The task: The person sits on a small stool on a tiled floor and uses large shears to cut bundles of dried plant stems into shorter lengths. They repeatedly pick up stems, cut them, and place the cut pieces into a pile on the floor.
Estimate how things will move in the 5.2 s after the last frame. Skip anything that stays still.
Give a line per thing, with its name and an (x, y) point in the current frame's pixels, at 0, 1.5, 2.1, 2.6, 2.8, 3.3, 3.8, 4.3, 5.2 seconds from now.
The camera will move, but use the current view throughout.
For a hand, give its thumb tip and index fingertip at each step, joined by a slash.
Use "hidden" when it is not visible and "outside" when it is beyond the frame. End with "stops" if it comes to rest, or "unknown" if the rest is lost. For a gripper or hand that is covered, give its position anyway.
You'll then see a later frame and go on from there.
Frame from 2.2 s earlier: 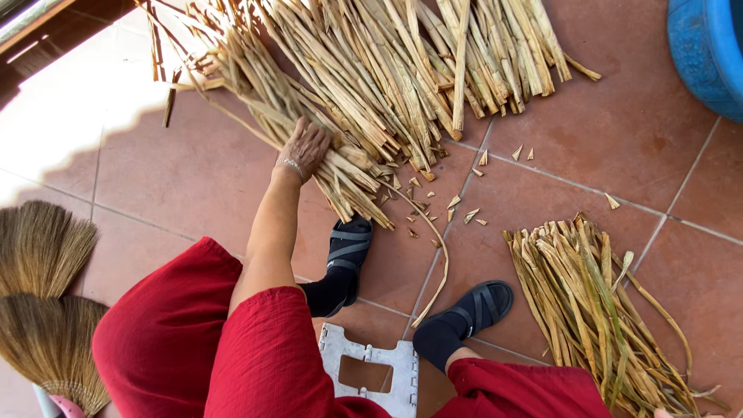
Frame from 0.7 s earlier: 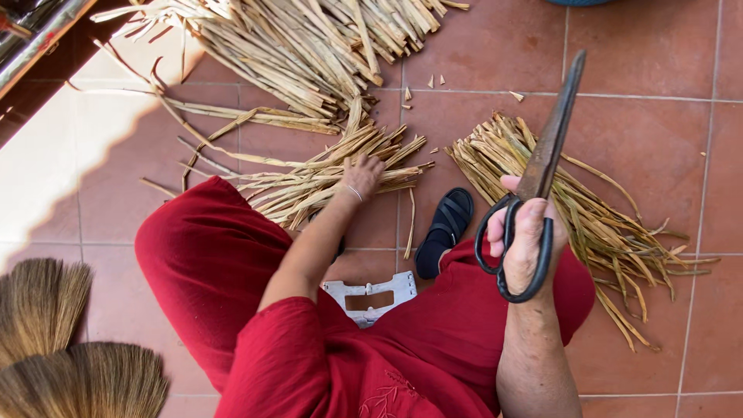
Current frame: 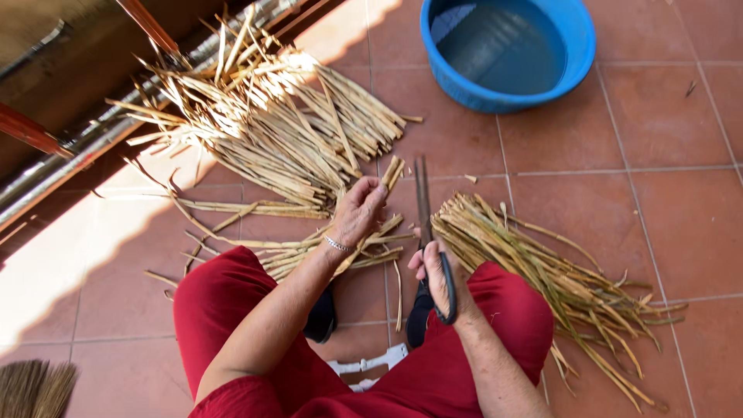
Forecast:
large black-handled shears: (428, 238) (414, 252) (413, 249) (472, 227) (475, 216) (484, 217) (475, 224) (449, 237) (442, 250)
small handful of dried stems: (377, 197) (381, 213) (385, 216) (356, 179) (361, 216) (395, 204) (413, 244) (402, 229) (400, 219)
left hand: (382, 191)/(386, 191) (384, 199)/(383, 196) (388, 201)/(387, 201) (370, 187)/(362, 176) (379, 220)/(376, 216) (393, 212)/(398, 208) (409, 249)/(416, 243) (418, 215)/(417, 209) (426, 195)/(425, 197)
right hand: (432, 244)/(418, 233) (411, 260)/(411, 232) (411, 256)/(407, 237) (490, 236)/(451, 227) (494, 224)/(454, 218) (480, 220)/(462, 218) (437, 240)/(460, 214) (420, 254)/(437, 230) (440, 264)/(438, 237)

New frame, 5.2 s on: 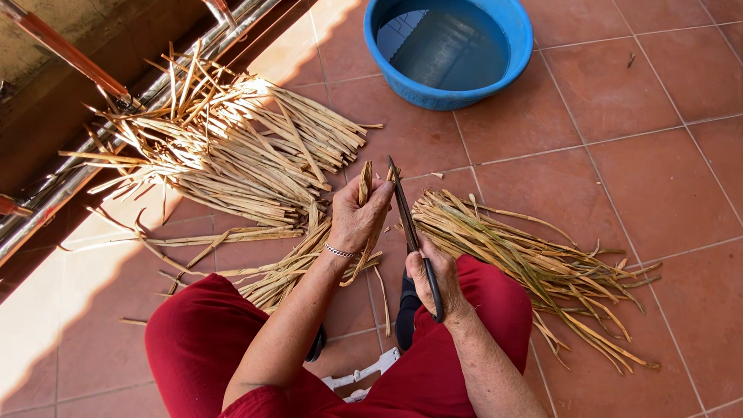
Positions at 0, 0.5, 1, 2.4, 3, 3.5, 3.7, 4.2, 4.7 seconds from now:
large black-handled shears: (413, 238) (419, 234) (426, 226) (397, 248) (400, 244) (442, 219) (441, 214) (432, 223) (421, 222)
small handful of dried stems: (368, 215) (370, 216) (260, 214) (346, 221) (351, 223) (286, 231) (334, 246) (343, 239) (322, 224)
left hand: (389, 187)/(388, 189) (383, 184)/(384, 190) (309, 196)/(301, 192) (357, 203)/(364, 204) (362, 201)/(366, 206) (330, 215)/(325, 212) (354, 254)/(355, 247) (359, 246)/(354, 233) (343, 227)/(340, 214)
right hand: (412, 252)/(408, 226) (422, 242)/(408, 236) (435, 236)/(414, 227) (398, 254)/(391, 240) (401, 251)/(396, 249) (460, 225)/(422, 220) (454, 221)/(422, 217) (445, 229)/(414, 228) (428, 229)/(403, 225)

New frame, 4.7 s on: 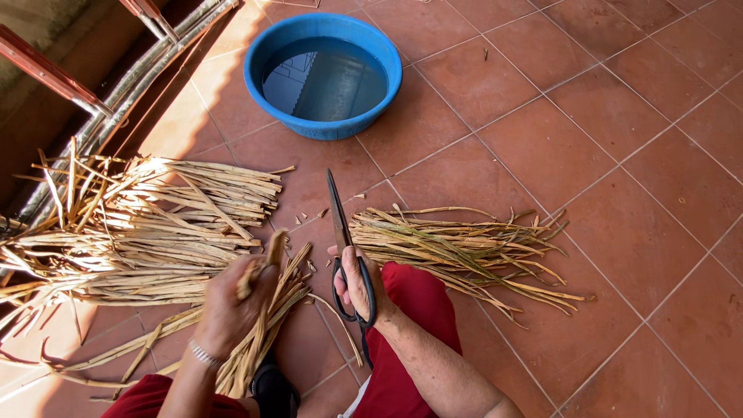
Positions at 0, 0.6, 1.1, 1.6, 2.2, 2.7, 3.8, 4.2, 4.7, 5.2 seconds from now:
large black-handled shears: (345, 246) (339, 242) (342, 242) (339, 251) (316, 275) (321, 276) (340, 258) (343, 255) (339, 253) (368, 228)
small handful of dried stems: (250, 279) (301, 297) (296, 310) (271, 284) (266, 273) (275, 268) (146, 296) (244, 310) (256, 305) (281, 310)
left hand: (271, 275)/(266, 264) (310, 288)/(303, 290) (310, 291)/(312, 291) (282, 267)/(285, 272) (273, 242)/(278, 244) (276, 240)/(285, 245) (185, 246)/(181, 245) (260, 307)/(250, 293) (268, 311)/(263, 311) (288, 315)/(292, 318)
right hand: (351, 250)/(332, 255) (308, 276)/(322, 240) (318, 273)/(321, 245) (327, 260)/(323, 251) (314, 286)/(308, 264) (320, 283)/(314, 274) (341, 262)/(327, 261) (349, 257)/(332, 259) (341, 257)/(328, 255) (335, 251)/(352, 223)

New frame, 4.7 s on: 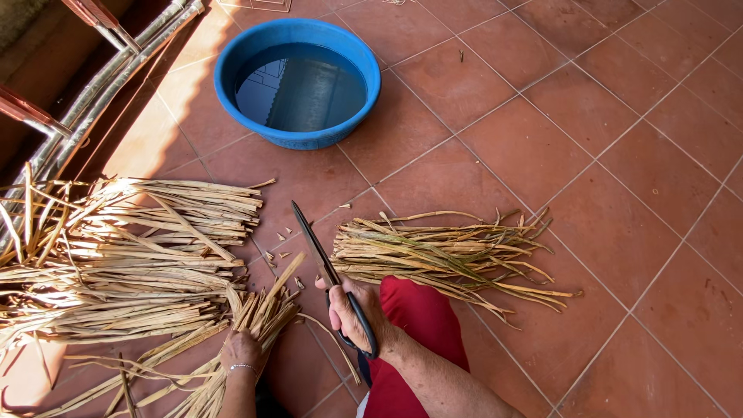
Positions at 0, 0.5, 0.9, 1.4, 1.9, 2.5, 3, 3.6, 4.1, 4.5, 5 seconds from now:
large black-handled shears: (332, 281) (360, 251) (344, 258) (327, 279) (311, 299) (318, 297) (338, 260) (335, 266) (329, 268) (307, 293) (309, 304)
small handful of dried stems: (244, 331) (271, 339) (273, 344) (282, 309) (259, 305) (263, 299) (209, 312) (180, 351) (236, 337) (235, 297) (251, 306)
left hand: (257, 336)/(252, 336) (279, 343)/(284, 346) (280, 324)/(282, 309) (286, 280)/(290, 274) (262, 268)/(264, 263) (268, 265)/(275, 271) (231, 288)/(224, 279) (233, 309)/(226, 311) (258, 310)/(247, 306) (243, 272)/(247, 276) (260, 281)/(262, 274)
right hand: (335, 287)/(320, 282) (327, 278)/(342, 246) (312, 292)/(325, 261) (308, 304)/(311, 277) (313, 314)/(302, 287) (318, 307)/(313, 299) (350, 258)/(322, 274) (348, 251)/(324, 278) (339, 257)/(319, 280) (309, 296)/(303, 295) (307, 314)/(304, 300)

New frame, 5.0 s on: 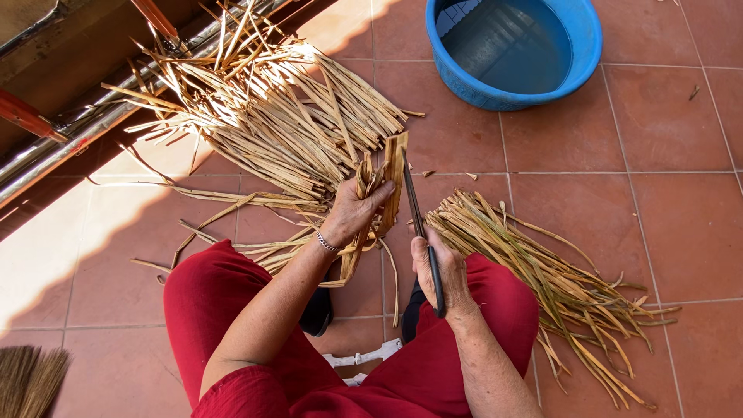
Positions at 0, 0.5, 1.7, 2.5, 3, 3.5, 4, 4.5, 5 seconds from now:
large black-handled shears: (420, 232) (420, 231) (421, 233) (468, 216) (465, 202) (432, 223) (409, 236) stops
small handful of dried stems: (371, 203) (374, 202) (375, 206) (264, 156) (329, 230) (352, 183) (362, 201) stops
left hand: (391, 187)/(394, 182) (393, 184)/(396, 188) (398, 186)/(399, 192) (314, 137)/(308, 138) (364, 234)/(366, 230) (370, 174)/(364, 174) (386, 185)/(384, 180) (391, 189)/(389, 178) (391, 190)/(389, 191)
right hand: (418, 238)/(414, 227) (418, 238)/(413, 227) (427, 238)/(410, 236) (491, 221)/(446, 216) (485, 204)/(446, 206) (436, 223)/(420, 223) (411, 244)/(402, 229) (412, 244)/(404, 225) (413, 241)/(401, 240)

